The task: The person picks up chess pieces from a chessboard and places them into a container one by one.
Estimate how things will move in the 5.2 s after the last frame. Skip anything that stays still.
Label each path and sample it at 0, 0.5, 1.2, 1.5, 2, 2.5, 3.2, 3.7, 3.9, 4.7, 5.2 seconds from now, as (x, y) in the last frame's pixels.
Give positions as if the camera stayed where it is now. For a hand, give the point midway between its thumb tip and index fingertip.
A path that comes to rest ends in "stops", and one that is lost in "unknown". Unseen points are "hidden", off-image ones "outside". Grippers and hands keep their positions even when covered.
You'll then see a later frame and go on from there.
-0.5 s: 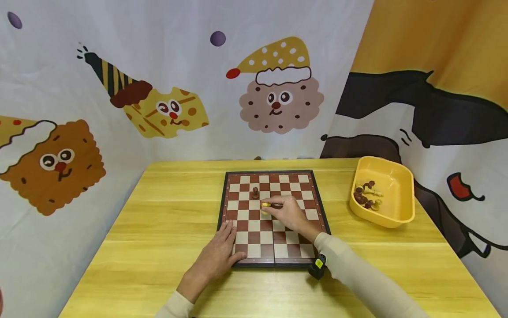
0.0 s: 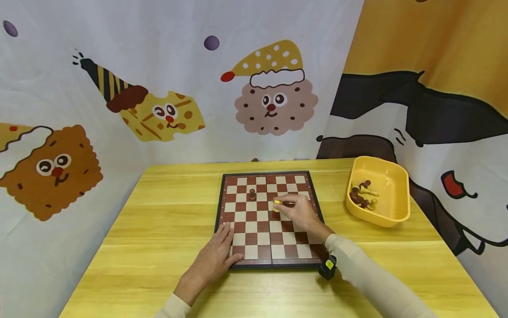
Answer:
cream chess piece: (276, 206) (286, 204) (314, 199) (341, 187) (365, 182) hidden hidden hidden hidden hidden hidden
right hand: (275, 204) (285, 201) (315, 195) (340, 185) (368, 177) (363, 176) (321, 179) (293, 180) (281, 181) (252, 190) (250, 192)

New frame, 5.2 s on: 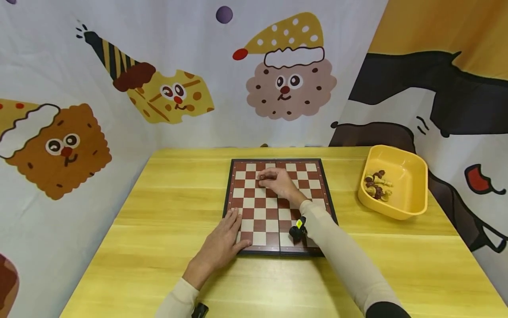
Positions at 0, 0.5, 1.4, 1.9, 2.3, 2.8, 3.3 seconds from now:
dark brown chess piece: (261, 181) (262, 181) (277, 172) (300, 170) (329, 169) (369, 170) hidden
right hand: (259, 180) (260, 179) (276, 169) (300, 169) (330, 165) (373, 165) (382, 165)

